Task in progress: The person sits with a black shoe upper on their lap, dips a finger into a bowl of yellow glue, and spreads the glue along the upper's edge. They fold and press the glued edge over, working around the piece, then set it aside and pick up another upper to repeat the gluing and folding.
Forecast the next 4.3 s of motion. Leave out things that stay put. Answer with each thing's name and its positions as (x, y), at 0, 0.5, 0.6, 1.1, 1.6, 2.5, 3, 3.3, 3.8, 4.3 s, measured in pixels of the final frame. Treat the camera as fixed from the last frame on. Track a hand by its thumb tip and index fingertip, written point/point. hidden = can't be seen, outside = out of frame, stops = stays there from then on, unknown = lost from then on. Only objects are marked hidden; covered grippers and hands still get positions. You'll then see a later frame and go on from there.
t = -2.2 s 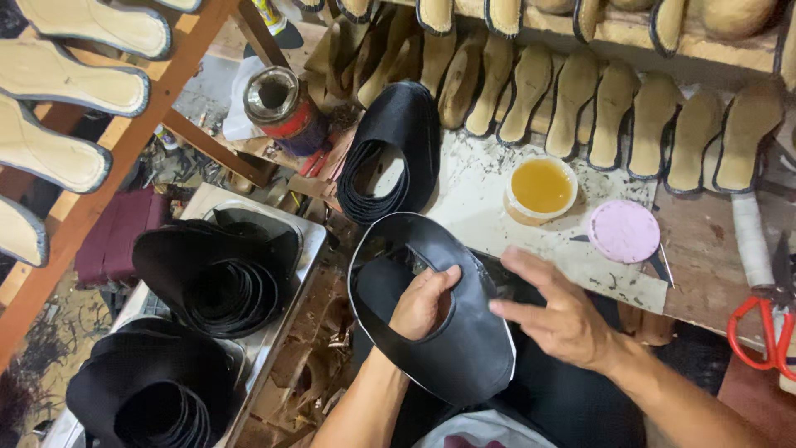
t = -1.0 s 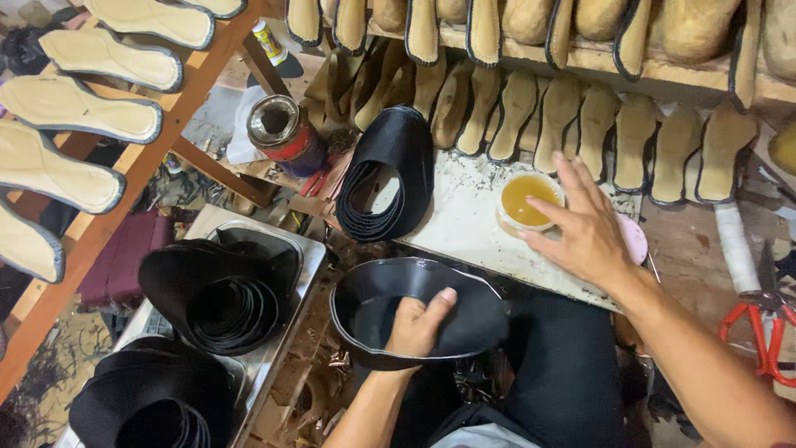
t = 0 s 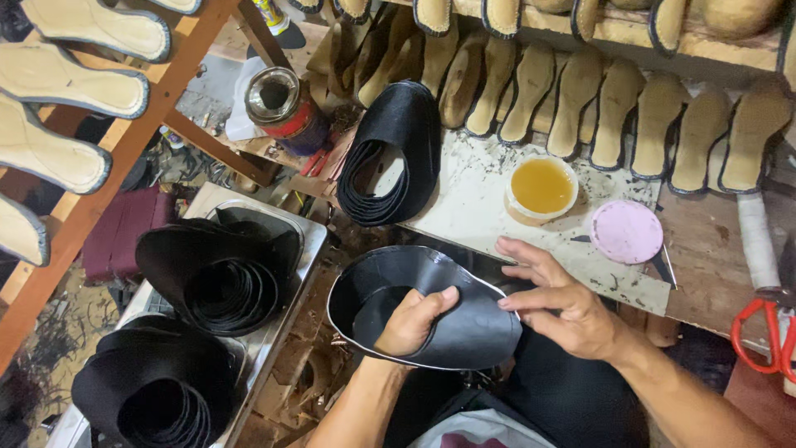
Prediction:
black shoe upper: (425, 307) (411, 300) (404, 299) (414, 310) (443, 318) (437, 316) (448, 318) (448, 315) (459, 329) (448, 311)
left hand: (449, 292)/(470, 286) (438, 276)/(454, 271) (429, 270)/(443, 265) (404, 259)/(423, 266) (450, 272)/(465, 256) (445, 272)/(459, 250) (458, 283)/(477, 298) (458, 276)/(473, 294) (473, 291)/(487, 283) (475, 285)/(486, 293)
right hand: (526, 322)/(508, 315) (522, 318)/(505, 310) (523, 315)/(502, 308) (540, 233)/(551, 201) (509, 301)/(492, 273) (518, 299)/(499, 285) (528, 228)/(539, 186) (540, 240)/(546, 231) (519, 288)/(490, 270) (514, 308)/(505, 279)

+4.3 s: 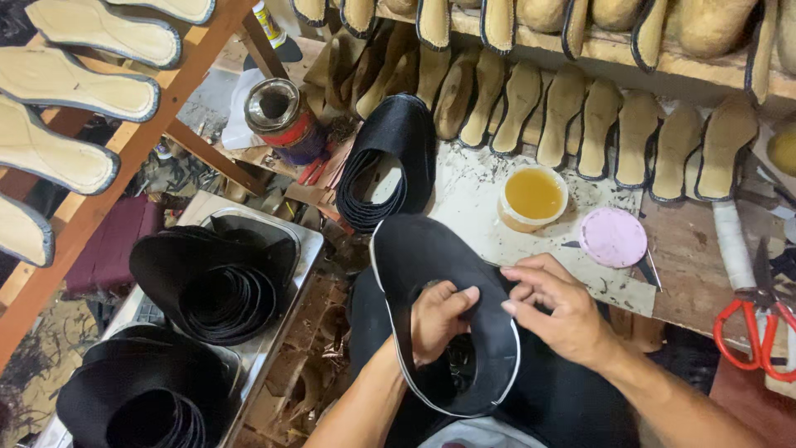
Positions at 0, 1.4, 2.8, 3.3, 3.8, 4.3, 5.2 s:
black shoe upper: (445, 314) (442, 299) outside outside outside outside hidden
black shoe upper: (389, 159) (389, 159) (389, 159) (389, 159) (389, 159) (389, 159) (368, 197)
left hand: (471, 288)/(482, 296) (474, 280)/(483, 285) (543, 411)/(549, 401) (494, 392)/(493, 379) (459, 364)/(459, 355) (446, 318)/(449, 306) (344, 248)/(342, 247)
right hand: (509, 309)/(501, 281) (515, 314)/(499, 311) outside outside outside outside (620, 342)/(647, 319)

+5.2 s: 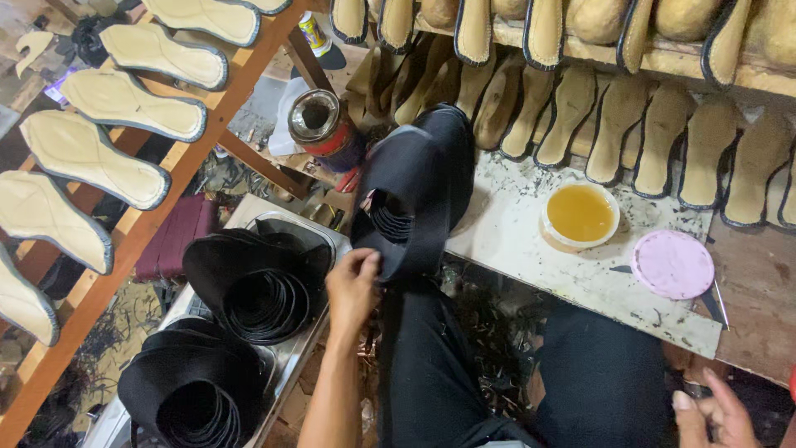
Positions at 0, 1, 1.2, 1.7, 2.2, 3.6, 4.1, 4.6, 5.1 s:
black shoe upper: (402, 205) (458, 396) (458, 375) (454, 366) (446, 338) (446, 329) (447, 340) (437, 338) (480, 367)
left hand: (375, 255)/(374, 253) (541, 376)/(526, 357) (540, 372)/(536, 359) (509, 358)/(507, 331) (470, 342)/(472, 304) (490, 345)/(512, 303) (483, 335)/(489, 287) (475, 320)/(474, 279) (505, 326)/(506, 290)
right hand: (673, 378)/(709, 355) (544, 357)/(547, 321) (545, 359)/(544, 323) (540, 349)/(540, 314) (559, 271)/(577, 233) (572, 358)/(529, 337) (581, 268)/(588, 230) (570, 308)/(569, 293) (542, 369)/(510, 337)

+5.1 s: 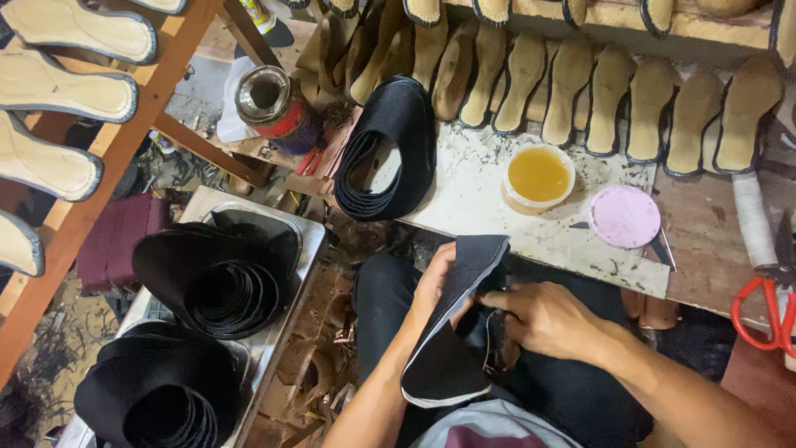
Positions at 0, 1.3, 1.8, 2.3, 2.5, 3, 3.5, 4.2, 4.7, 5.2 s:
black shoe upper: (455, 324) (467, 335) (485, 339) (403, 324) (395, 311) (417, 321) (432, 326) (438, 333) (387, 326) (450, 336)
left hand: (475, 284)/(474, 249) (468, 282)/(457, 266) (467, 290)/(464, 264) (458, 293)/(462, 280) (455, 285)/(463, 273) (474, 297)/(484, 287) (466, 288)/(485, 283) (451, 261)/(460, 259) (441, 270)/(449, 267) (463, 262)/(478, 259)
right hand: (512, 320)/(481, 294) (482, 305)/(494, 254) (495, 293)/(499, 236) (537, 216)/(549, 184) (535, 234)/(544, 231) (517, 286)/(492, 264) (523, 301)/(502, 283) (527, 299)/(507, 289) (540, 218)/(549, 187) (513, 305)/(491, 274)

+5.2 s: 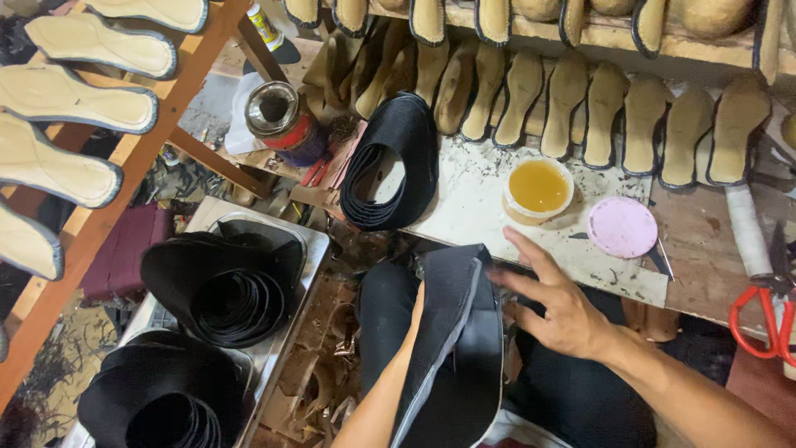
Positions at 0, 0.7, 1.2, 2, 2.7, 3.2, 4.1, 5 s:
black shoe upper: (451, 346) (448, 342) (425, 323) (451, 342) (435, 314) (447, 325) (438, 309) (428, 310)
left hand: (464, 272)/(479, 269) (438, 260)/(462, 259) (411, 249)/(418, 244) (465, 274)/(473, 294) (456, 273)/(468, 287) (462, 277)/(469, 290) (438, 263)/(458, 248) (454, 289)/(469, 297)
right hand: (514, 315)/(492, 283) (520, 308)/(489, 295) (535, 232)/(542, 194) (507, 288)/(482, 269) (501, 290)/(492, 260) (512, 295)/(485, 277) (504, 309)/(494, 273) (522, 329)/(497, 309)

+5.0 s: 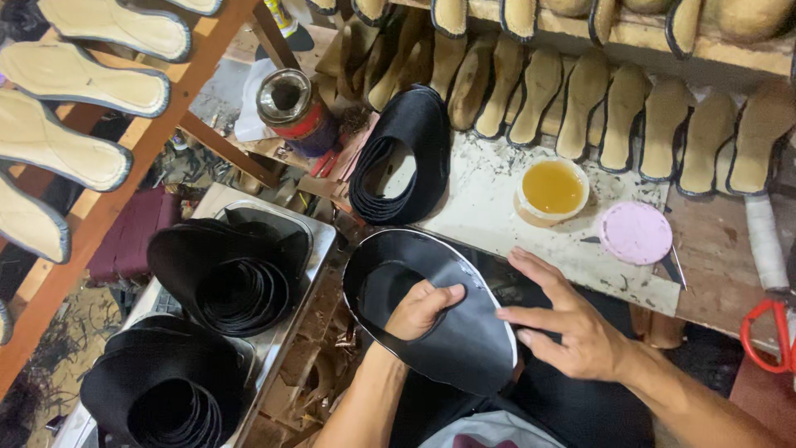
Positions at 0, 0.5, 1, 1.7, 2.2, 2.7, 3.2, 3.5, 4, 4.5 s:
black shoe upper: (430, 311) (425, 312) (436, 320) (429, 310) (438, 324) (403, 321) (425, 324) (442, 326) (466, 342) (457, 328)
left hand: (458, 291)/(473, 300) (455, 295)/(472, 304) (468, 320)/(485, 307) (463, 296)/(476, 284) (473, 321)/(485, 296) (439, 280)/(442, 262) (428, 270)/(448, 272) (450, 280)/(464, 272) (482, 301)/(496, 288) (470, 279)/(491, 270)
right hand: (526, 336)/(501, 315) (527, 336)/(512, 306) (524, 325)/(501, 316) (531, 331)/(515, 326) (529, 313)/(514, 314) (528, 321)/(524, 313) (551, 229)/(560, 198) (533, 287)/(526, 264) (531, 277)/(500, 264) (536, 319)/(510, 310)

